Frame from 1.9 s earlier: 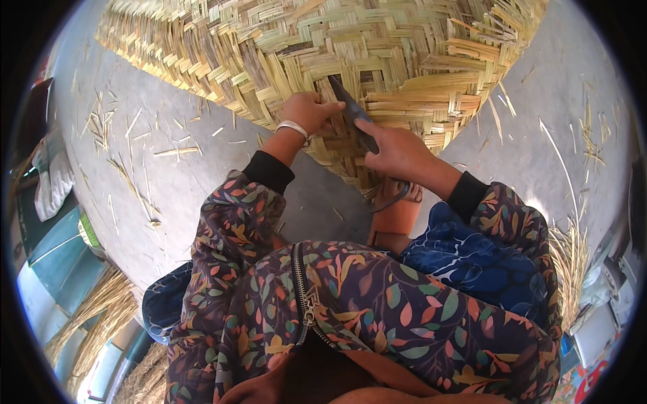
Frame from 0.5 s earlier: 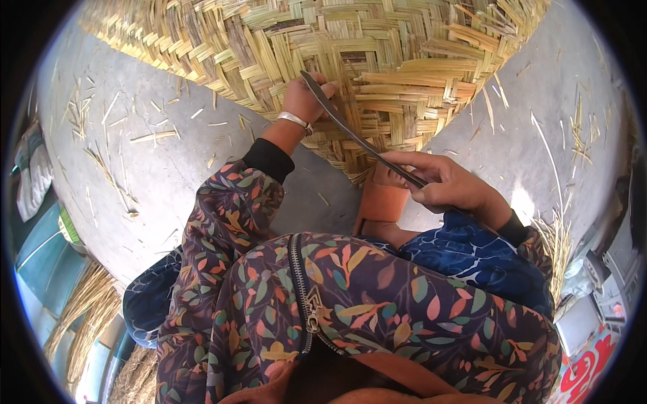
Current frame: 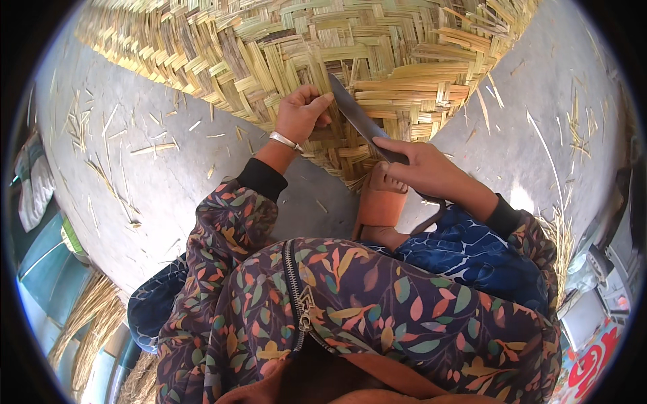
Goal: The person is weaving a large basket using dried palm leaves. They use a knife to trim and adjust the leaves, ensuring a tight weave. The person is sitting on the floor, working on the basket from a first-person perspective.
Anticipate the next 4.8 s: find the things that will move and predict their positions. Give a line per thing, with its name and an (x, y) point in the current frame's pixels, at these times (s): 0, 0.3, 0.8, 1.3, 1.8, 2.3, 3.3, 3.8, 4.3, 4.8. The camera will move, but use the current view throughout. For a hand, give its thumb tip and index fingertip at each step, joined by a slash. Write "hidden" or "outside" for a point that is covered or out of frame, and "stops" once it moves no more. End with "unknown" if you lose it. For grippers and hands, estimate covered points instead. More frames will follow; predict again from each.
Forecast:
long dark metal knife: (378, 138) (363, 131) (358, 123) (361, 121) (410, 121) (405, 129) (393, 151) (379, 150) (369, 132) (370, 132)
left hand: (330, 93)/(323, 103) (333, 86)/(329, 98) (333, 100)/(330, 109) (336, 99)/(323, 109) (331, 100)/(318, 102) (347, 122)/(338, 123) (349, 121)/(344, 128) (349, 108)/(346, 117) (345, 99)/(346, 112) (350, 125)/(348, 141)
right hand: (390, 168)/(379, 140) (369, 160)/(364, 129) (366, 153)/(358, 117) (368, 152)/(358, 117) (438, 170)/(420, 136) (421, 170)/(410, 136) (410, 186)/(400, 161) (388, 187)/(384, 156) (373, 160)/(370, 127) (375, 162)/(369, 126)

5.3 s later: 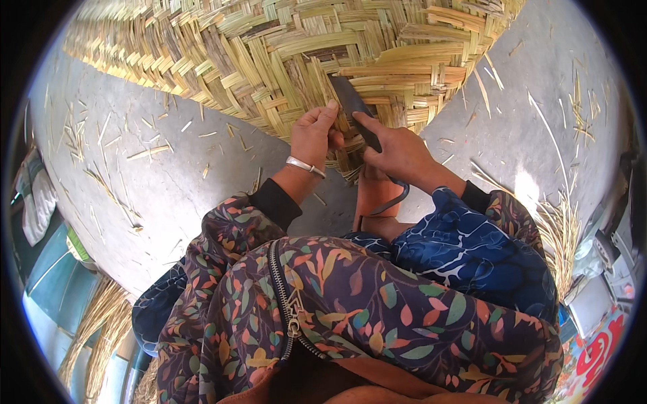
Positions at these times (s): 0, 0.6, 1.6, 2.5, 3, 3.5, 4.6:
long dark metal knife: (362, 120) (363, 121) (409, 144) (289, 80) (225, 39) (186, 14) (534, 6)
left hand: (333, 103)/(338, 119) (342, 92)/(340, 109) (336, 91)/(324, 102) (230, 111)/(228, 112) (179, 67)/(180, 68) (200, 73)/(196, 58) (227, 127)/(224, 87)
right hand: (371, 153)/(362, 115) (372, 154)/(362, 115) (463, 174)/(432, 154) (342, 67)/(308, 68) (266, 31)/(245, 29) (214, 24)/(207, 10) (526, 33)/(531, 12)

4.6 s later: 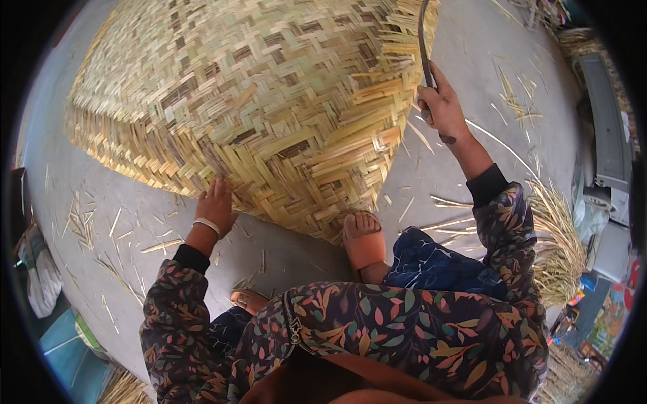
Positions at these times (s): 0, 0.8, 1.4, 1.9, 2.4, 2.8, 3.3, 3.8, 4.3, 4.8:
long dark metal knife: (426, 63) (393, 27) (378, 30) (366, 29) (366, 31) (372, 35) (369, 25) outside (395, 7) outside
left hand: (237, 214)/(228, 183) (378, 137)/(379, 106) (368, 140)/(370, 115) (363, 131)/(370, 113) (279, 44)/(274, 30) (274, 48)/(267, 35) (272, 49)/(265, 35) (265, 53)/(259, 36) (267, 65)/(261, 45) (266, 42)/(255, 25)
right hand: (422, 91)/(426, 66) (392, 56)/(397, 34) (383, 66)/(384, 42) (384, 59)/(378, 42) (385, 65)/(380, 44) (391, 66)/(383, 46) (392, 50)/(380, 34) (422, 20)/(413, 1) (419, 29)/(407, 10) (394, 9)/outside

